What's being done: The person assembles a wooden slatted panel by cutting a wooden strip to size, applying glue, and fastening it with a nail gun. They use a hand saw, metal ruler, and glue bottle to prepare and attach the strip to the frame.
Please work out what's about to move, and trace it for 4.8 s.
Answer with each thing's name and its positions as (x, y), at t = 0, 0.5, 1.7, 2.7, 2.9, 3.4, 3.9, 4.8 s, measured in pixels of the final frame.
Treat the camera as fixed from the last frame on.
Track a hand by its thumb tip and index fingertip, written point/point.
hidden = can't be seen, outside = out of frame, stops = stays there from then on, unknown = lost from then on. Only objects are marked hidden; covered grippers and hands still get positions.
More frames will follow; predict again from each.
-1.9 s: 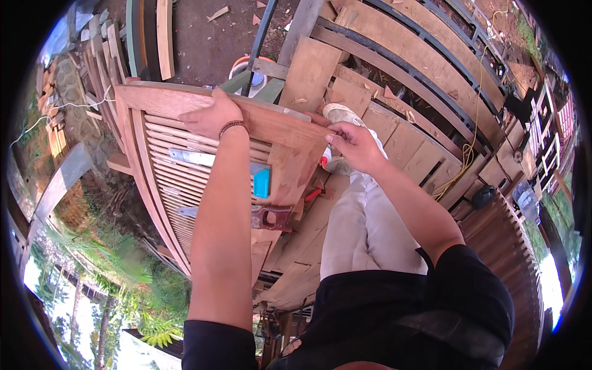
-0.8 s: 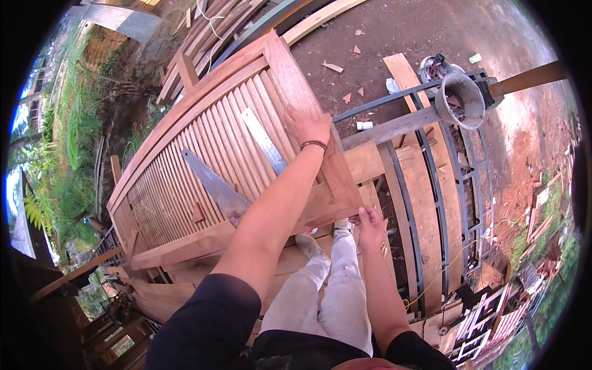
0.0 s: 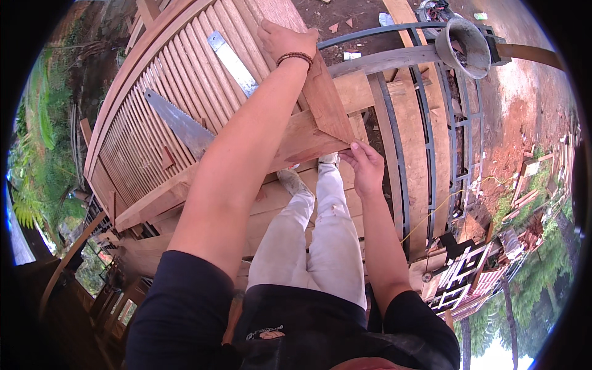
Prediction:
hand saw with red-brown handle: (188, 132) (188, 132) (188, 132) (188, 132) (188, 132) (188, 132) (201, 136) (193, 137)
left hand: (313, 32)/(262, 23) (314, 31)/(257, 22) (311, 37)/(264, 25) (319, 39)/(274, 27) (320, 41)/(274, 27) (323, 37)/(273, 24) (223, 162)/(211, 154) (235, 253)/(233, 243)
right hand: (354, 145)/(348, 140) (358, 146)/(350, 137) (353, 148)/(349, 144) (364, 153)/(361, 148) (363, 152)/(360, 148) (362, 145)/(357, 142) (315, 188)/(318, 180) (240, 178)/(234, 171)

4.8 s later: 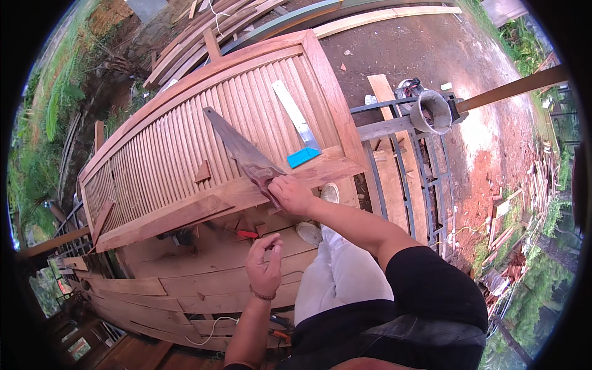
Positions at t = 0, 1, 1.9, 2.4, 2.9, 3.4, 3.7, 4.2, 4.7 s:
hand saw with red-brown handle: (242, 153) hidden (392, 268) (404, 227) (390, 229) (340, 309) (330, 337) (341, 331) (334, 336)
left hand: (276, 247)/(276, 237) (296, 280)/(295, 270) (258, 251)/(259, 249) (250, 229)/(250, 227) (248, 231)/(246, 227) (231, 214)/(224, 193) (233, 205)/(232, 193) (235, 204)/(234, 190) (228, 222)/(227, 200)
right hand: (274, 196)/(270, 189) (418, 272)/(417, 273) (397, 268)/(399, 265) (401, 239)/(402, 239) (390, 239)/(391, 240) (345, 320)/(350, 319) (333, 348)/(340, 345) (344, 349)/(348, 347) (336, 350)/(344, 344)

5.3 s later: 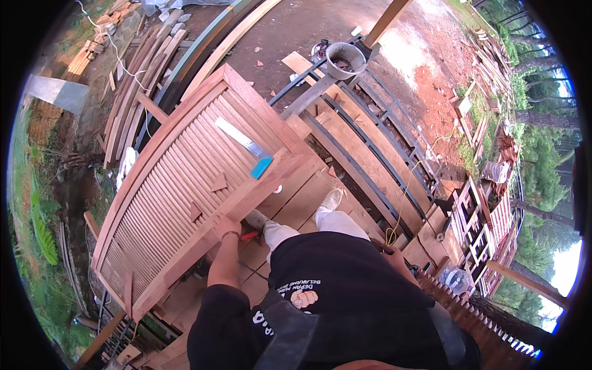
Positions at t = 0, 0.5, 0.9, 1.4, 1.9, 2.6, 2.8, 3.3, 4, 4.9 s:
hand saw with red-brown handle: (377, 245) (410, 211) (390, 95) (335, 38) (293, 16) (302, 12) (292, 25) (272, 35) (223, 46) (220, 50)
left hand: (237, 222)/(220, 213) (271, 178)/(262, 177) (256, 125)/(242, 131) (258, 114)/(241, 122) (253, 113)/(240, 122) (278, 150)/(275, 149) (283, 153)/(280, 153) (281, 166)/(279, 163) (266, 154)/(269, 154) (227, 136)/(232, 135)
right hand: (380, 253)/(383, 250) (412, 217)/(414, 218) (409, 116)/(413, 120) (360, 38)/(363, 36) (313, 3)/outside (308, 4)/(309, 1) (301, 12)/(301, 9) (281, 20)/(283, 16) (247, 20)/(248, 19) (224, 36)/(223, 36)

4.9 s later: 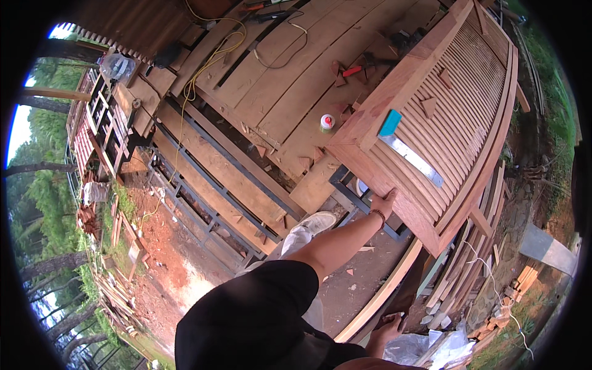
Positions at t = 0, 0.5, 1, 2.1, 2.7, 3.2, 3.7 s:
hand saw with red-brown handle: (404, 296) (384, 302) (435, 260) (420, 237) (430, 251) (435, 227) (432, 250)
wooden slatted panel: (455, 106) (455, 106) (455, 106) (448, 96) (444, 102) (452, 88) (425, 90)
left hand: (395, 189)/(387, 191) (298, 163)/(301, 168) (332, 87)/(320, 100) (328, 53)/(333, 66) (336, 137)/(336, 151) (360, 131)/(356, 134) (361, 106)/(357, 112)
right hand: (400, 313)/(400, 313) (382, 313)/(383, 313) (432, 266)/(426, 267) (417, 239)/(412, 238) (411, 248)/(408, 253) (415, 223)/(417, 230) (409, 258)/(412, 256)

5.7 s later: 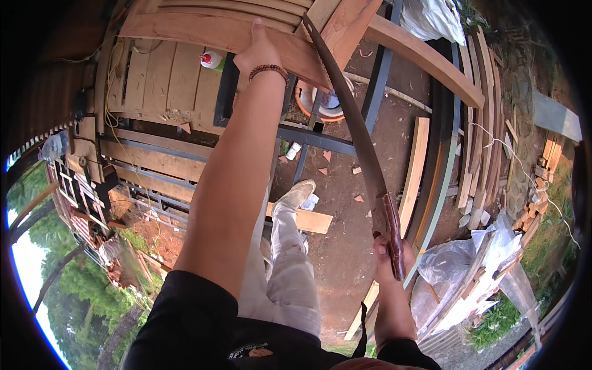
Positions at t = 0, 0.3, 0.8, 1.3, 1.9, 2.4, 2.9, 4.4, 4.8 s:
hand saw with red-brown handle: (364, 148) (361, 136) (356, 105) (362, 137) (361, 142) (352, 101) (364, 153) (348, 96) (352, 116)
wooden slatted panel: (254, 11) (252, 11) (239, 17) (252, 7) stops
right hand: (375, 227)/(378, 228) (372, 231)/(376, 230) (371, 202)/(374, 202) (372, 232)/(376, 230) (373, 233)/(376, 232) (368, 200)/(371, 196) (374, 232)/(377, 234) (363, 199)/(365, 197) (362, 201)/(367, 204)

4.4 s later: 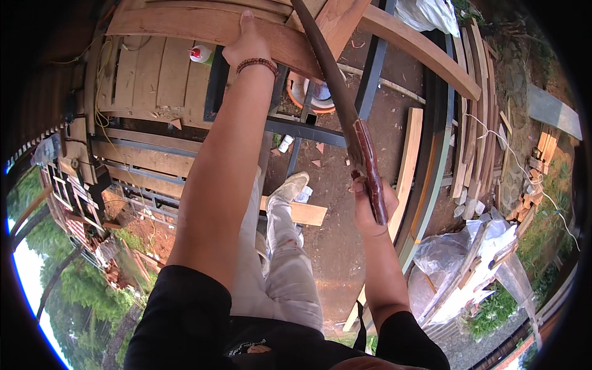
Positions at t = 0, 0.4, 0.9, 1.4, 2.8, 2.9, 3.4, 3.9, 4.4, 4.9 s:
hand saw with red-brown handle: (341, 95) (346, 115) (354, 132) (348, 117) (355, 148) (350, 129) (341, 100) (352, 139) (337, 85) (353, 151)
wooden slatted panel: (236, 9) (236, 5) (236, 10) (233, 10) (237, 7) (239, 5) (242, 2) (234, 2) outside outside
left hand: (247, 13)/(249, 31) (244, 11)/(254, 32) (247, 14)/(248, 34) (245, 13)/(242, 33) (243, 17)/(253, 35) (246, 18)/(253, 37) (244, 13)/(257, 32) (240, 15)/(249, 34) (244, 18)/(262, 38) (239, 18)/(248, 33)
right hand: (358, 200)/(361, 198) (358, 202)/(362, 204) (365, 220)/(366, 222) (361, 209)/(365, 211) (366, 225)/(367, 225) (361, 205)/(364, 205) (355, 187)/(357, 186) (360, 210)/(364, 210) (356, 189)/(357, 189) (365, 228)/(367, 226)

